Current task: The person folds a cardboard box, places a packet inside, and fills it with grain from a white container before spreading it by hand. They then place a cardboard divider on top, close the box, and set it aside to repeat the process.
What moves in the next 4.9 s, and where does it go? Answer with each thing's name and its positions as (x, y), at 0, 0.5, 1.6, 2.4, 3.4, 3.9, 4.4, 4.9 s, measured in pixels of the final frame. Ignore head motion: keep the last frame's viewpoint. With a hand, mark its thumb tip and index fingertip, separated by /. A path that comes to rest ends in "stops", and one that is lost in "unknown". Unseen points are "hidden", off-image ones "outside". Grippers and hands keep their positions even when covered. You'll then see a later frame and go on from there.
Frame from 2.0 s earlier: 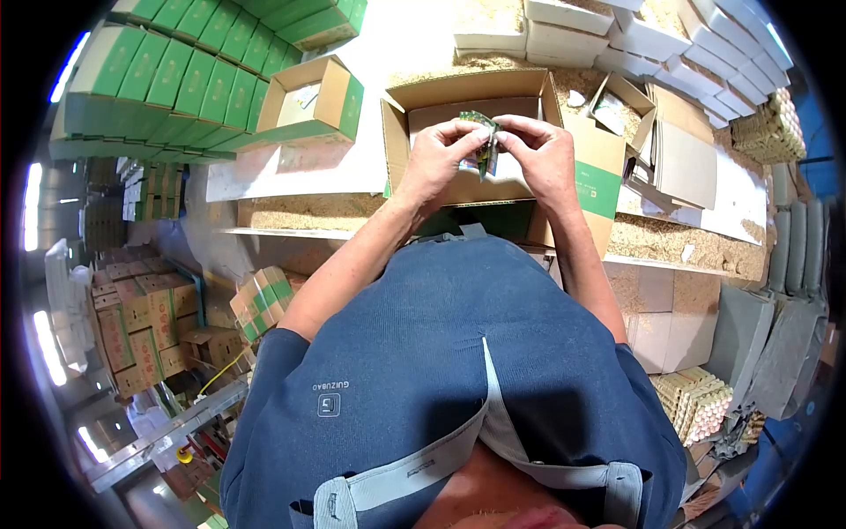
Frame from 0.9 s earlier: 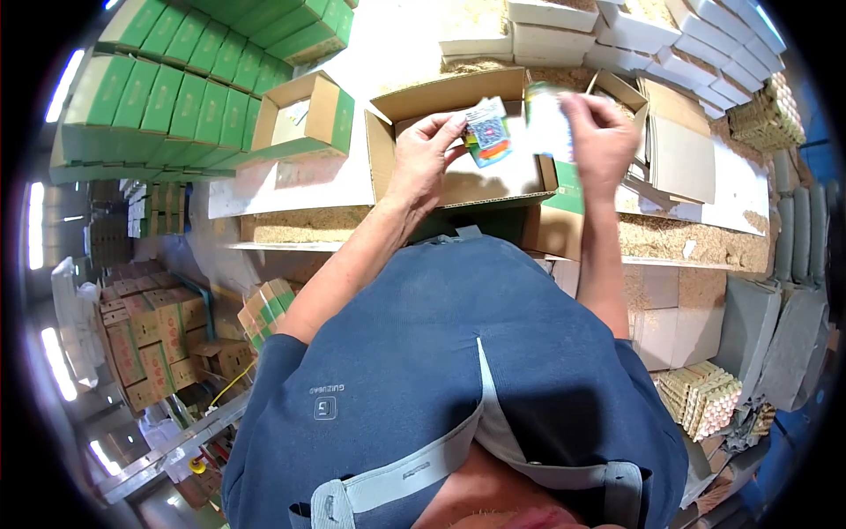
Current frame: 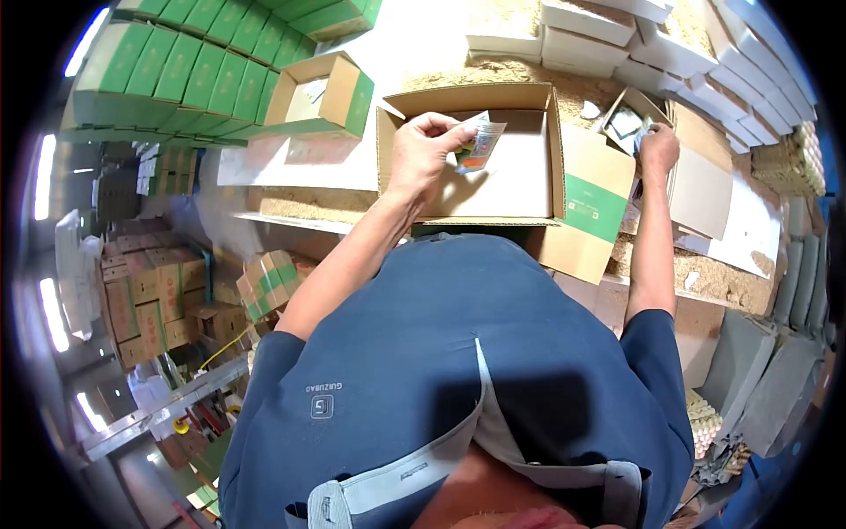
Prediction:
colorful printed packet: (640, 135) (523, 155) (523, 155) hidden hidden hidden hidden hidden
green and brown cardboard box: (472, 159) (472, 159) (472, 161) (474, 162) (376, 75) (301, 86) (295, 95) (293, 90)
left hand: (471, 129)/(464, 128) (470, 132)/(467, 131) (414, 141)/(396, 98) (445, 174)/(435, 132) (257, 123)/(244, 124) (279, 118)/(290, 119) (277, 117)/(286, 124) (268, 141)/(275, 137)
right hand: (650, 131)/(650, 125) (612, 95)/(620, 76) (642, 133)/(648, 123) (507, 163)/(536, 136) (425, 71)/(427, 73) (319, 75)/(343, 66) (312, 98)/(328, 92) (433, 83)/(447, 70)

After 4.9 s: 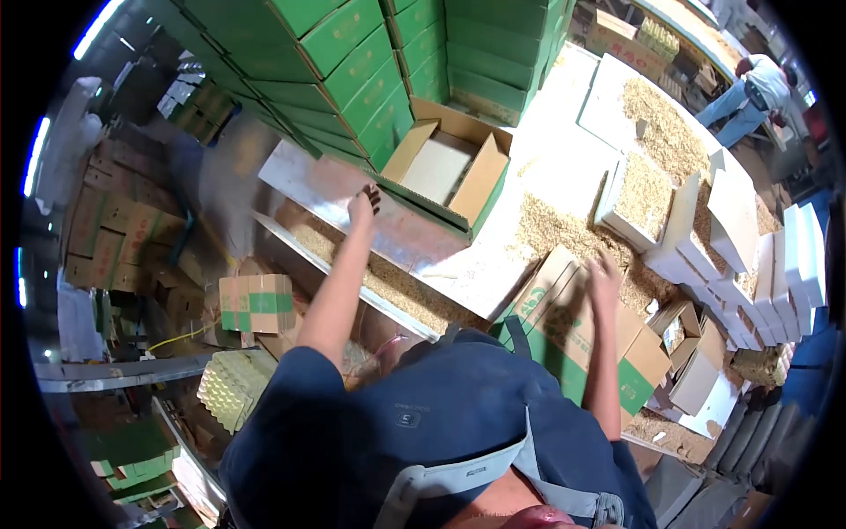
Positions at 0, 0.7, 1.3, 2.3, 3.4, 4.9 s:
green and brown cardboard box: (576, 331) (577, 326) (589, 325) (598, 350) (610, 337) (587, 328)
left hand: (368, 186)/(377, 187) (530, 319)/(529, 296) (537, 326)/(532, 314) (566, 363)/(574, 356) (625, 380)/(638, 325) (600, 344)/(608, 305)
right hand: (590, 260)/(598, 249) (633, 383)/(653, 373) (653, 383)/(665, 378) (692, 405)/(702, 385) (677, 361)/(694, 348) (599, 411)/(635, 385)

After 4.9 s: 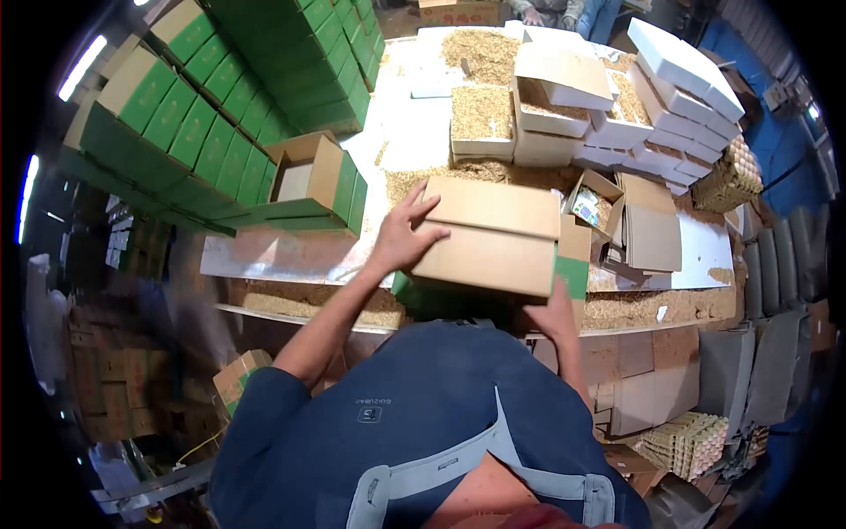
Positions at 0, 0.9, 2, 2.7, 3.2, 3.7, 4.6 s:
green and brown cardboard box: (484, 245) (475, 246) (463, 239) (473, 240) (473, 244) (471, 246) (480, 283)
white foam tray of grain: (481, 118) (481, 118) (483, 121) (481, 130) (467, 122) (494, 156) (474, 226)
left hand: (447, 234)/(437, 200) (419, 226)/(427, 234) (413, 244)/(407, 221) (418, 248)/(409, 222) (418, 246)/(409, 218) (421, 241)/(417, 214) (409, 223)/(421, 220)
right hand: (521, 304)/(545, 261) (511, 187)/(530, 198) (502, 139)/(503, 140) (499, 153)/(500, 158) (500, 137)/(500, 145) (560, 137)/(543, 135) (522, 181)/(515, 180)

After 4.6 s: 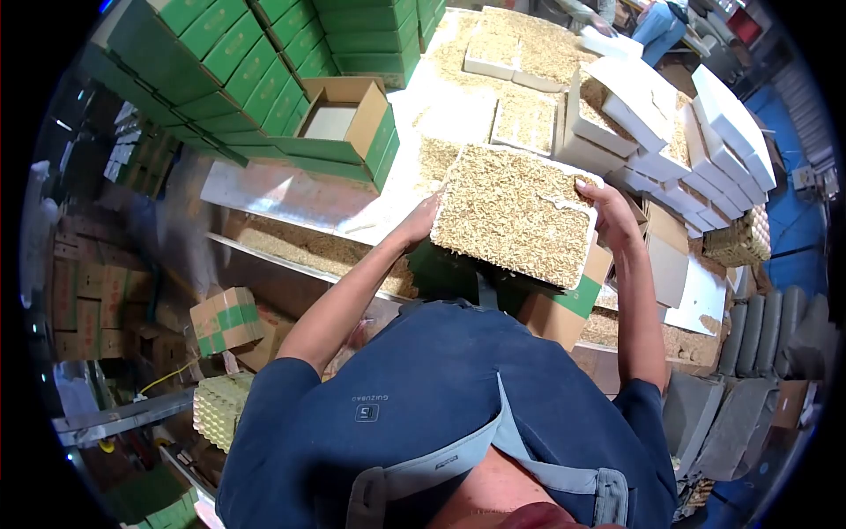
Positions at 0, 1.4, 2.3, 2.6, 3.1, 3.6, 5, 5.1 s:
green and brown cardboard box: (502, 271) (512, 222) (512, 222) (512, 222) (515, 235) (506, 234) (379, 102) (357, 97)
white foam tray of grain: (516, 214) (515, 227) (486, 253) hidden hidden hidden hidden hidden
cardboard divider sheet: (634, 90) (630, 85) (529, 204) (514, 233) (511, 232) (511, 232) hidden hidden
left hand: (448, 193)/(457, 193) (491, 237)/(524, 216) (461, 240)/(454, 232) (497, 252)/(520, 232) (490, 223)/(501, 183) (486, 228)/(479, 191) (280, 128)/(281, 121) (281, 132)/(288, 125)
right hand: (578, 184)/(567, 181) (639, 121)/(641, 107) (546, 267)/(543, 263) (534, 280)/(537, 277) (586, 259)/(590, 245) (533, 245)/(547, 231) (426, 107)/(418, 107) (401, 99)/(395, 98)

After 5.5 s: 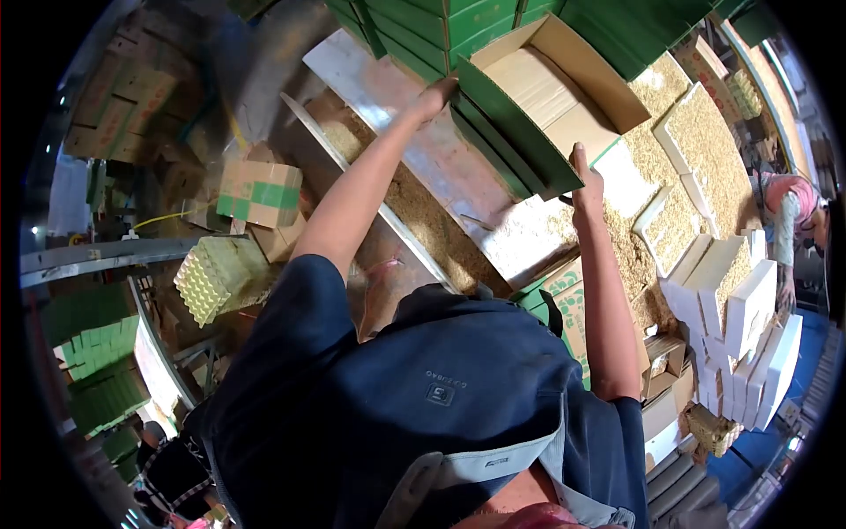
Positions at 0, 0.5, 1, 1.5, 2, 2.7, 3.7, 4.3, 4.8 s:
green and brown cardboard box: (566, 317) (566, 317) (566, 317) (579, 332) (587, 338) (628, 396) (637, 424) (624, 388) (622, 384)
left hand: (458, 77)/(468, 79) (492, 71)/(488, 78) (488, 74)/(486, 81) (459, 160)/(466, 154) (557, 287)/(561, 270) (613, 320)/(610, 322) (637, 374)/(680, 343) (638, 379)/(665, 334) (562, 420)/(614, 398)
right hand: (581, 145)/(570, 165) (567, 142)/(557, 153) (567, 146)/(552, 154) (615, 384)/(629, 387) (614, 388)/(622, 386) (666, 427)/(672, 421) (665, 443)/(687, 417) (647, 378)/(656, 373) (647, 377)/(653, 372)

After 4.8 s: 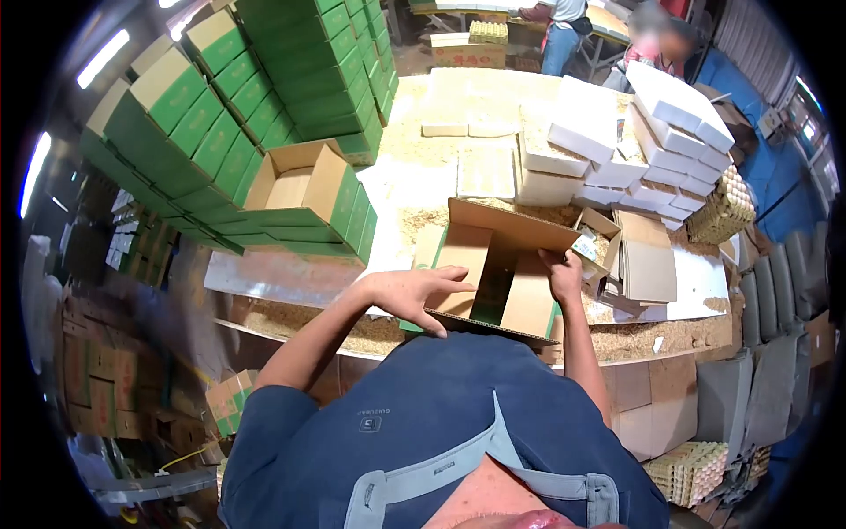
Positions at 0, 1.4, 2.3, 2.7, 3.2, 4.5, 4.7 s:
green and brown cardboard box: (497, 275) (492, 271) (471, 274) (474, 274) (466, 266) stops
white foam tray of grain: (486, 172) (486, 172) (486, 172) (486, 172) (484, 173) (471, 163) (475, 162)
left hand: (440, 336)/(474, 284) (449, 255)/(452, 225) (415, 260)/(421, 263) (434, 268)/(419, 243) (430, 271)/(413, 243) stops
right hand: (542, 254)/(544, 245) (521, 330)/(543, 304) (512, 217)/(528, 229) (508, 203)/(516, 211) (506, 193)/(509, 199) (487, 180)/(491, 186) (491, 172)/(492, 183)

